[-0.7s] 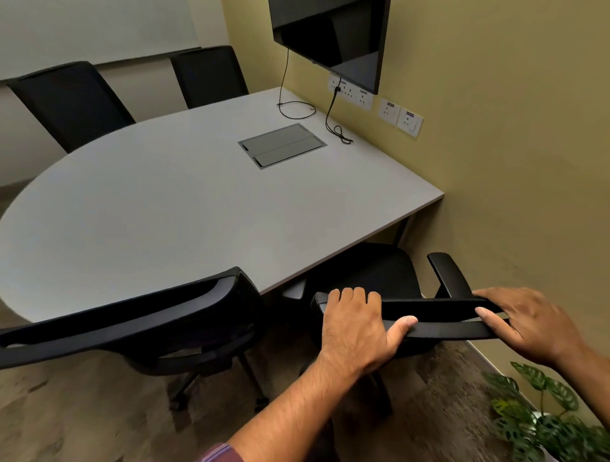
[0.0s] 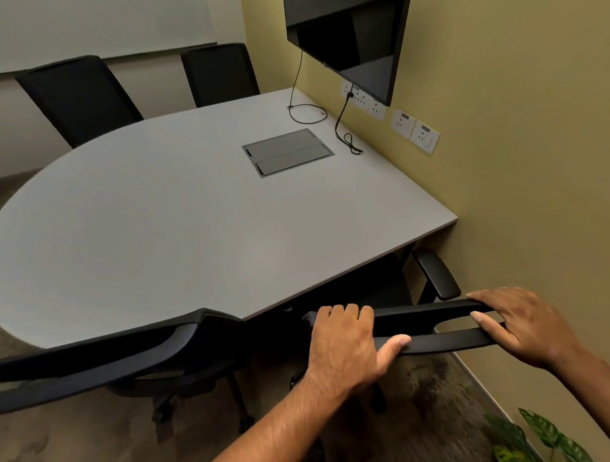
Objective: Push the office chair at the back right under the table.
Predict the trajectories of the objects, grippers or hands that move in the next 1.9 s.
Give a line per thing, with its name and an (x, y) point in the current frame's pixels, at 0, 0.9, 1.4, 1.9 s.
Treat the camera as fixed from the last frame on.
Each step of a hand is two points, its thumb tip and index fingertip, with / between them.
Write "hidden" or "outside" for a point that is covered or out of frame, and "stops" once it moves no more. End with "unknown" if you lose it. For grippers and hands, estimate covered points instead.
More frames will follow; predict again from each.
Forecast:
black office chair: (400, 322) (428, 251) (424, 241) (419, 249)
left hand: (405, 334)/(357, 330) (417, 252)/(380, 266) (410, 242)/(375, 258) (404, 235)/(366, 250)
right hand: (476, 305)/(472, 296) (462, 226)/(460, 230) (453, 218)/(449, 221) (437, 218)/(422, 219)

